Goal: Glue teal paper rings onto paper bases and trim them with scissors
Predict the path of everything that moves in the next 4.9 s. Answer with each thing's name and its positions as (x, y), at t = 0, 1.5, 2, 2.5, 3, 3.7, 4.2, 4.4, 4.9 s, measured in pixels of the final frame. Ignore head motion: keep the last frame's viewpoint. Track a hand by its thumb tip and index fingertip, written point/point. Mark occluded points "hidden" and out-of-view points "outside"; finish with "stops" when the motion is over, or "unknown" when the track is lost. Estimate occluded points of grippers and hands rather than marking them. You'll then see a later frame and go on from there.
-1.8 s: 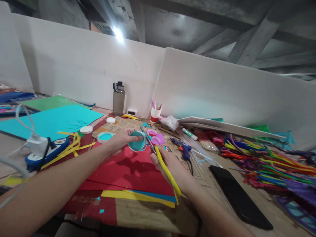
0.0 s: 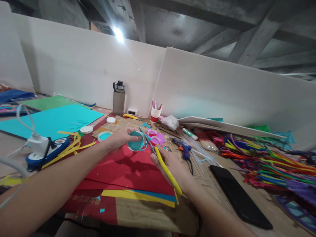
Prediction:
yellow-handled scissors: (160, 161) (160, 161) (160, 161) (160, 161) (160, 161) (164, 157) (148, 171) (144, 174) (140, 175)
white ring with round teal base: (136, 141) (137, 140) (136, 140) (136, 141) (136, 141) (133, 135) (126, 127) (128, 130) (133, 134)
teal paper offcut with round hole: (145, 126) (145, 126) (145, 127) (145, 128) (145, 130) (139, 152) stops
left hand: (143, 138)/(144, 138) (143, 136)/(144, 137) (143, 136)/(144, 137) (142, 138)/(144, 138) (142, 138)/(145, 138) (139, 131)/(138, 131) (128, 123)/(126, 122) (130, 126)/(129, 122) (136, 130)/(135, 126)
right hand: (150, 156)/(155, 162) (150, 156)/(156, 161) (150, 157)/(156, 161) (150, 158)/(155, 161) (149, 157)/(154, 162) (154, 149)/(157, 155) (143, 174)/(146, 164) (141, 183)/(144, 167) (148, 180)/(137, 167)

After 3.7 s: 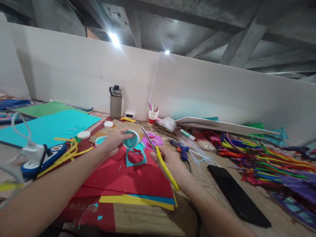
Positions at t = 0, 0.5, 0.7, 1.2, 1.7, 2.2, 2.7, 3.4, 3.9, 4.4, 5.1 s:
yellow-handled scissors: (161, 160) (146, 174) (142, 178) (137, 179) (138, 182) stops
white ring with round teal base: (130, 139) (123, 131) (125, 134) (130, 138) (130, 137) (129, 135) (127, 135) (127, 134) (141, 151) (144, 148) (146, 144)
left hand: (136, 135)/(135, 135) (125, 127)/(123, 126) (127, 130)/(126, 126) (133, 134)/(132, 129) (133, 133)/(132, 131) (130, 132)/(130, 131) (129, 131)/(128, 129) (128, 129)/(128, 127) (145, 145)/(144, 139) (143, 141)/(147, 142) (144, 143)/(147, 140)
right hand: (151, 152)/(155, 158) (141, 178)/(144, 168) (139, 187)/(142, 171) (146, 184)/(135, 171) (147, 185)/(135, 171) (148, 159)/(146, 155) (142, 160)/(139, 160) (138, 214)/(125, 207) (147, 157)/(146, 155) (150, 153)/(149, 154) (152, 152)/(151, 153)

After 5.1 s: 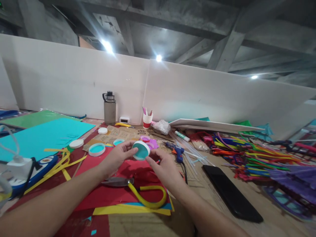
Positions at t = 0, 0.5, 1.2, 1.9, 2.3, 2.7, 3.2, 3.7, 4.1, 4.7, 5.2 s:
white ring with round teal base: (141, 150) (138, 153) (141, 150) (144, 150) (144, 151) (139, 157) (138, 158) (137, 155) (141, 155) (143, 149) (145, 150)
left hand: (138, 149)/(141, 145) (139, 152)/(139, 150) (135, 146)/(138, 150) (138, 149)/(140, 150) (138, 150)/(140, 150) (141, 156)/(141, 152) (141, 159)/(141, 155) (139, 157)/(140, 152) (141, 157)/(143, 151) (138, 150)/(140, 146) (138, 158)/(144, 152)
right hand: (147, 158)/(147, 159) (143, 160)/(142, 159) (152, 149)/(148, 157) (147, 155)/(148, 160) (148, 155)/(147, 157) (143, 162)/(143, 164) (143, 161)/(143, 161) (148, 152)/(145, 159) (144, 159)/(143, 159) (147, 154)/(147, 149) (145, 159)/(147, 145)

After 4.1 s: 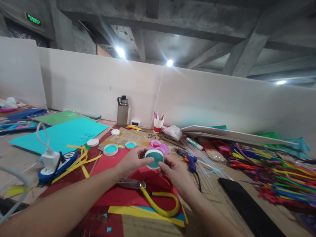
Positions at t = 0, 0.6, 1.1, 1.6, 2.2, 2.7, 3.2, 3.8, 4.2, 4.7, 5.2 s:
white ring with round teal base: (154, 159) (155, 152) (158, 154) (158, 155) (158, 156) (154, 153) (154, 152) (154, 155) stops
left hand: (154, 160)/(155, 154) (151, 153)/(153, 149) (151, 161)/(158, 156) (152, 159)/(155, 153) (154, 157)/(155, 156) (151, 151)/(150, 154) (150, 150)/(149, 155) (153, 156)/(153, 157) (152, 156)/(152, 156) (152, 156)/(152, 157) (153, 156)/(151, 155)
right hand: (157, 163)/(156, 163) (160, 158)/(160, 153) (159, 163)/(160, 149) (157, 163)/(159, 151) (160, 158)/(159, 158) (161, 156)/(160, 155) (160, 157)/(159, 158) (158, 160)/(158, 163) (158, 160)/(157, 162) (158, 161)/(157, 164) (157, 161)/(155, 161)

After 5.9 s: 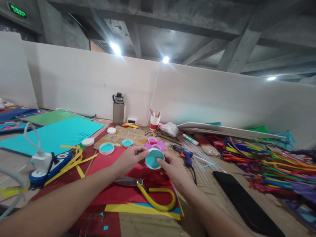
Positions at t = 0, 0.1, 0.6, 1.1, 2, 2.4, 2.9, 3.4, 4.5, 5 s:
white ring with round teal base: (155, 159) (155, 159) (151, 153) (151, 157) (147, 154) (145, 154) (138, 144) (137, 143) (141, 151) (147, 145)
left hand: (150, 152)/(151, 156) (151, 153)/(151, 157) (146, 147)/(147, 150) (144, 145)/(151, 153) (145, 146)/(150, 148) (144, 144)/(148, 149) (136, 137)/(137, 139) (134, 136)/(136, 138) (139, 140)/(143, 146) (139, 140)/(144, 145)
right hand: (156, 159)/(156, 160) (157, 159)/(156, 159) (151, 164)/(157, 143) (150, 168)/(154, 147) (152, 160)/(150, 156) (151, 161)/(150, 156) (154, 159)/(152, 154) (160, 154)/(158, 152) (141, 162)/(145, 142) (151, 148)/(148, 148)

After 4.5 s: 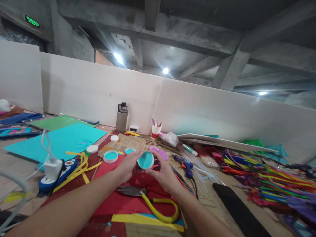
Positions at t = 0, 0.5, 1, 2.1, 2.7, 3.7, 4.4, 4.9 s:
white ring with round teal base: (146, 160) (152, 155) (151, 155) (151, 157) (152, 157) (150, 159) (143, 150) (129, 161)
left hand: (144, 150)/(148, 155) (145, 150)/(149, 154) (145, 149)/(150, 154) (152, 167)/(155, 149) (151, 159)/(155, 153) (146, 150)/(150, 155) (140, 143)/(141, 149) (133, 153)/(129, 154)
right hand: (146, 171)/(149, 152) (156, 157)/(153, 157) (155, 160)/(154, 152) (150, 167)/(154, 149) (153, 167)/(157, 149) (157, 159)/(157, 151) (152, 167)/(155, 151) (151, 170)/(146, 167)

